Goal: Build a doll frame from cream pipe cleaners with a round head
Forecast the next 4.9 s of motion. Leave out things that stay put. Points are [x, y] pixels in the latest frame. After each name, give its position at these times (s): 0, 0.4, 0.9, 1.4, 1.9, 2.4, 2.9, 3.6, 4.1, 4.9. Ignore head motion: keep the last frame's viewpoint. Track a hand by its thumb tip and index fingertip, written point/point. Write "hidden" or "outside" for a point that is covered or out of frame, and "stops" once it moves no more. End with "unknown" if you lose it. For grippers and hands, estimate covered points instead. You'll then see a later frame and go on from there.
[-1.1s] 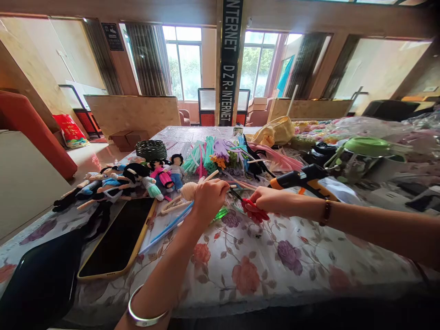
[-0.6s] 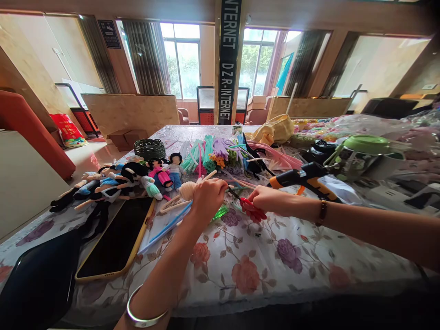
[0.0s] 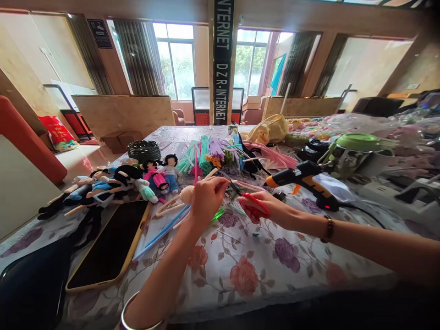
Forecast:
red-handled scissors: [250, 203] [251, 201] [251, 203] [250, 204] [252, 207] [251, 208] [250, 207] [263, 193] [260, 210] [262, 216]
cream doll frame with round head: [192, 192] [191, 193] [191, 193] [191, 194] [191, 195] [191, 195] [191, 198] [209, 187] [212, 194] [228, 199]
left hand: [227, 183]/[230, 185] [228, 182]/[230, 183] [228, 185]/[231, 186] [227, 189]/[231, 190] [226, 190]/[230, 191] [226, 190]/[230, 192] [227, 190]/[231, 191] [231, 178]/[232, 178] [215, 167]/[212, 170] [231, 177]/[230, 177]
right hand: [239, 198]/[248, 212] [240, 194]/[250, 213] [239, 197]/[252, 214] [240, 198]/[249, 217] [242, 208]/[255, 221] [246, 215]/[253, 218] [241, 206]/[248, 218] [251, 184]/[259, 201] [258, 208]/[266, 211] [235, 179]/[234, 190]

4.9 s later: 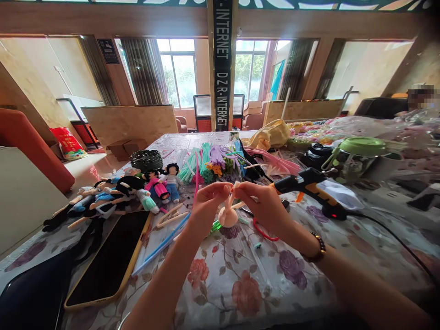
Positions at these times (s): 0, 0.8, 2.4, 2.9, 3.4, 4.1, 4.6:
cream doll frame with round head: [229, 210] [240, 230] [211, 201] [214, 198] [217, 195] [218, 191] [217, 190]
left hand: [231, 188]/[230, 187] [237, 193]/[238, 192] [193, 189]/[191, 182] unknown
right hand: [235, 189]/[234, 200] [234, 196]/[235, 207] [240, 195]/[241, 201] [235, 200]/[226, 194] [224, 204]/[221, 189] [235, 192]/[226, 189] [234, 192]/[229, 191]

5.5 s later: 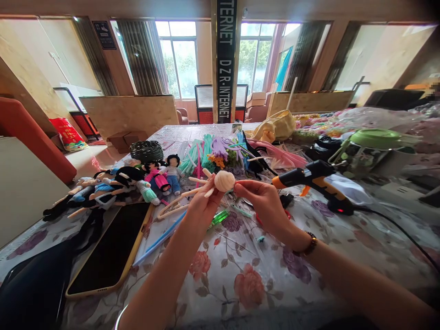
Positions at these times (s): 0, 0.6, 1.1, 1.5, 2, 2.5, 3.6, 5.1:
cream doll frame with round head: [221, 182] [221, 180] [211, 178] [218, 180] [224, 182] [222, 181] [219, 180] [218, 180]
left hand: [216, 177]/[215, 167] [215, 175]/[216, 167] [211, 181]/[205, 166] [214, 178]/[215, 167] [215, 176]/[217, 170] [214, 178]/[215, 166] stops
right hand: [236, 187]/[232, 186] [243, 180]/[242, 183] [243, 184]/[242, 181] [235, 186]/[230, 184] [237, 185]/[233, 188] [240, 183]/[234, 184] [241, 183]/[239, 171] [245, 187]/[239, 184]

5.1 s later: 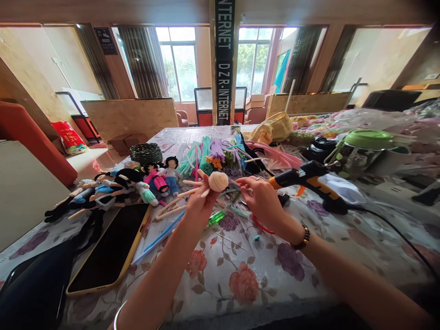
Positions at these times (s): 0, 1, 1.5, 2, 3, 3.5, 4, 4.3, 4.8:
cream doll frame with round head: [214, 182] [220, 184] [220, 184] [222, 186] [224, 189] [211, 185] [226, 189] [223, 191] [165, 185]
left hand: [211, 176]/[209, 168] [215, 171]/[214, 177] [217, 170]/[216, 176] [220, 171]/[219, 175] [224, 176]/[222, 178] [207, 169]/[208, 165] [229, 178]/[225, 183] [230, 180]/[227, 186] [167, 169]/[170, 176]
right hand: [241, 188]/[236, 184] [241, 177]/[244, 191] [235, 181]/[236, 198] [238, 183]/[244, 200] [236, 184]/[243, 198] [240, 188]/[232, 187] [230, 192]/[232, 206] [230, 196]/[233, 206] [244, 191]/[235, 184]

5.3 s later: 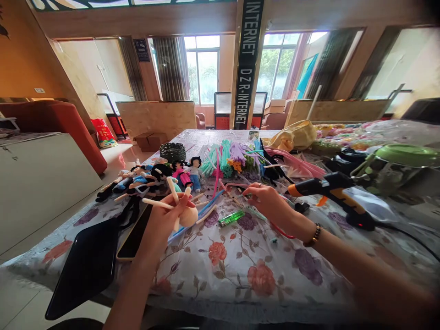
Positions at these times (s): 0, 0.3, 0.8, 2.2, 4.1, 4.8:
cream doll frame with round head: [184, 213] [200, 224] [195, 222] [185, 218] [246, 200] [257, 204]
folded cream pipe cleaner: [199, 201] hidden hidden [226, 173] hidden [278, 187]
left hand: [192, 195]/[193, 203] [207, 204]/[208, 212] [197, 202]/[198, 206] [177, 198]/[182, 200] [239, 167]/[255, 182] [269, 183]/[276, 191]
right hand: [252, 198]/[241, 197] [249, 194]/[234, 194] [234, 196]/[222, 196] [231, 173]/[233, 172] unknown

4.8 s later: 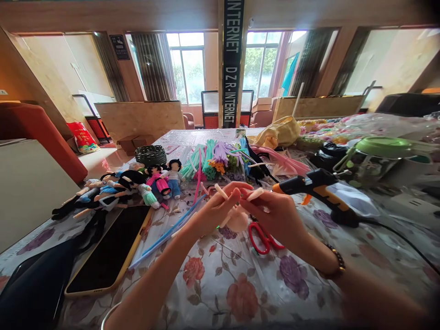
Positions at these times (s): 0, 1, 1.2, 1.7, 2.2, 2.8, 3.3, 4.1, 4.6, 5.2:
cream doll frame with round head: [234, 214] [228, 200] [228, 201] [234, 200] [234, 198] [231, 193] [229, 194] [226, 192] [225, 193] [229, 201]
folded cream pipe cleaner: [254, 194] [251, 218] [248, 228] [255, 212] [254, 212] [237, 224] [241, 221] [234, 215] [236, 211] [245, 224]
left hand: [244, 191]/[255, 198] [235, 188]/[233, 192] [234, 189]/[231, 192] [238, 193]/[237, 188] [238, 194]/[240, 193] [232, 189]/[235, 188] [232, 188]/[234, 189] [227, 186]/[230, 187] [227, 184]/[230, 189] [239, 195]/[241, 198]
right hand: [242, 203]/[245, 208] [247, 214]/[239, 216] [246, 222]/[241, 226] [254, 206]/[244, 209] [253, 207]/[245, 207] [246, 225]/[239, 226] [253, 217]/[236, 213] [251, 194]/[247, 190] [249, 196]/[246, 190] [246, 199]/[246, 192]

